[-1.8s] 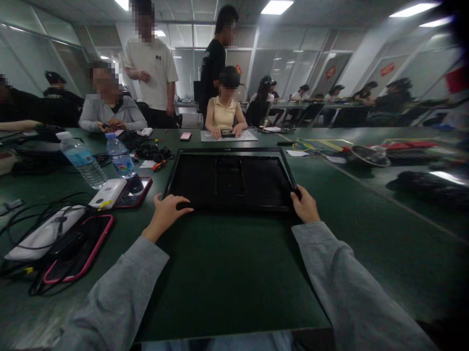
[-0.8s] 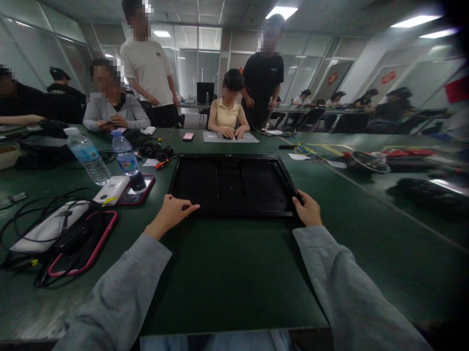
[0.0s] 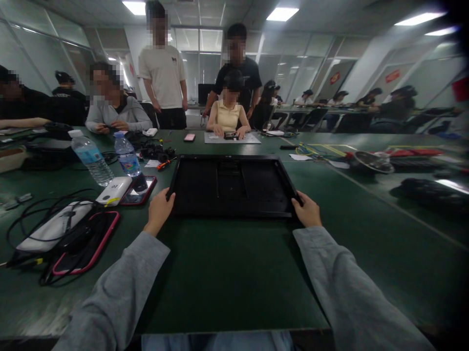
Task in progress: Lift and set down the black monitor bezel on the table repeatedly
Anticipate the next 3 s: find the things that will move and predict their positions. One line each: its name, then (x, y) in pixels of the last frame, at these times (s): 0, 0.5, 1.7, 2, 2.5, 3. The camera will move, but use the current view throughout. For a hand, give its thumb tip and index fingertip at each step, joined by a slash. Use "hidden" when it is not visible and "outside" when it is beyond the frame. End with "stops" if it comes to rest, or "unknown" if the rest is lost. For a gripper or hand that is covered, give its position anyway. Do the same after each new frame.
right hand: (293, 199)/(293, 191) (293, 198)/(294, 189) (290, 200)/(292, 192) (291, 200)/(292, 192) (286, 201)/(291, 192) (282, 195)/(286, 184)

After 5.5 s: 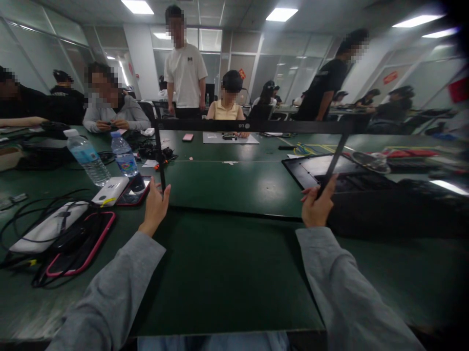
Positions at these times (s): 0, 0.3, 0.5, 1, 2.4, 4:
black monitor bezel frame: (240, 172) (237, 175) (227, 186) (235, 169) (237, 168) (234, 172)
right hand: (313, 188)/(336, 176) (296, 192)/(313, 181) (286, 199)/(292, 188) (298, 190)/(304, 181) (295, 192)/(301, 184) (300, 189)/(304, 180)

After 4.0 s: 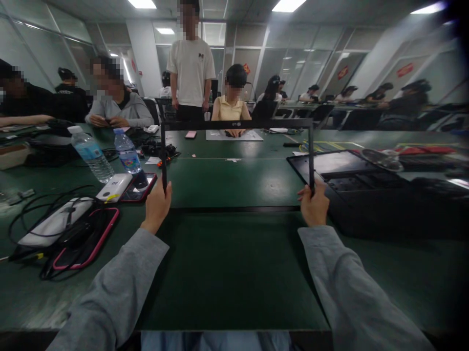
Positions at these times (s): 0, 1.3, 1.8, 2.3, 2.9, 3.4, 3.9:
black monitor bezel frame: (237, 169) (230, 186) (248, 163) (244, 165) (244, 165) (242, 164) (233, 177)
left hand: (170, 184)/(166, 177) (173, 189)/(171, 186) (171, 182)/(164, 169) (173, 183)/(164, 169) (173, 184)/(165, 171) (175, 190)/(165, 173) (172, 190)/(171, 184)
right hand: (306, 187)/(310, 178) (294, 197)/(293, 190) (313, 187)/(317, 181) (307, 189)/(311, 183) (303, 190)/(308, 183) (299, 192)/(305, 183) (296, 192)/(297, 187)

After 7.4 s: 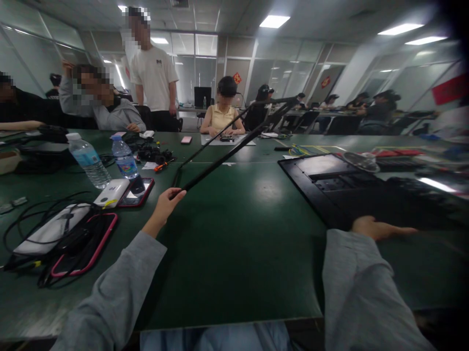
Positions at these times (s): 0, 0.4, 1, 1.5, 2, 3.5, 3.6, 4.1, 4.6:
black monitor bezel frame: (231, 139) (221, 129) (214, 122) (235, 130) (233, 176) (233, 184) (232, 184) (228, 186) (225, 187)
black monitor back cover: hidden hidden (270, 181) (231, 183) stops
left hand: (186, 192)/(182, 191) (179, 187)/(176, 188) (175, 185)/(172, 186) (178, 187)/(172, 185) (189, 200)/(184, 196) (179, 197)/(171, 187) (180, 197)/(173, 188) (170, 197)/(165, 190) (168, 196)/(166, 192)

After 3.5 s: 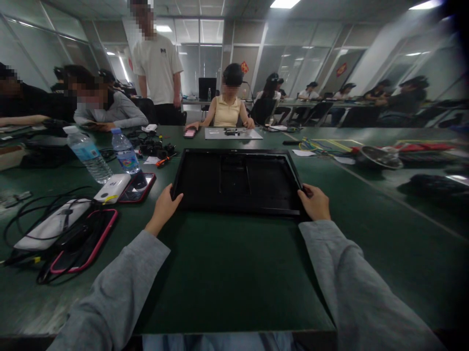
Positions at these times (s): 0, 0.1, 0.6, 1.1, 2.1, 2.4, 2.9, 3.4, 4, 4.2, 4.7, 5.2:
black monitor bezel frame: (237, 180) (237, 181) (232, 183) stops
left hand: (180, 194)/(172, 183) (181, 194)/(174, 184) (171, 194)/(166, 186) (169, 192)/(167, 188) (171, 190)/(163, 188) (168, 189)/(160, 183) (203, 199)/(195, 179) (205, 205)/(202, 191) (177, 187)/(168, 169) (175, 188)/(163, 169) (177, 191)/(169, 177) (177, 191)/(170, 176)
right hand: (298, 191)/(299, 185) (298, 191)/(299, 185) (295, 191)/(296, 185) (292, 192)/(292, 186) (292, 192)/(294, 187) (294, 190)/(296, 184) (257, 193)/(266, 174) (244, 201)/(245, 185) (281, 185)/(293, 166) (289, 185)/(310, 168) (280, 188)/(288, 177) (281, 188)/(288, 177)

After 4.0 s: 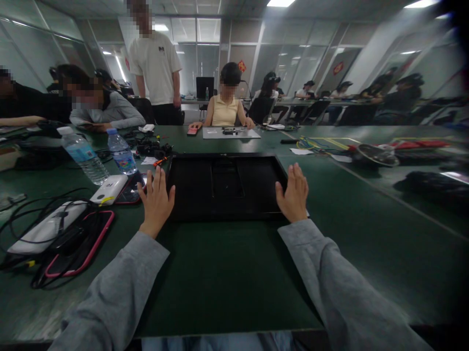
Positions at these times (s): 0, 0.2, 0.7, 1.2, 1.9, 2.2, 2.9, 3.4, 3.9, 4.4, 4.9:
left hand: (175, 188)/(165, 169) (172, 188)/(160, 170) (175, 191)/(167, 177) (175, 192)/(167, 177) (190, 194)/(185, 173) (193, 198)/(190, 179) (193, 200)/(194, 190) (181, 190)/(179, 176) (172, 190)/(171, 181) (170, 189)/(166, 181) (168, 190)/(163, 182)
right hand: (279, 184)/(291, 165) (287, 184)/(307, 167) (278, 187)/(286, 176) (279, 187)/(286, 176) (265, 188)/(284, 167) (254, 193)/(266, 171) (254, 194)/(252, 185) (272, 187)/(270, 177) (285, 188)/(292, 177) (289, 196)/(289, 179) (282, 192)/(284, 181)

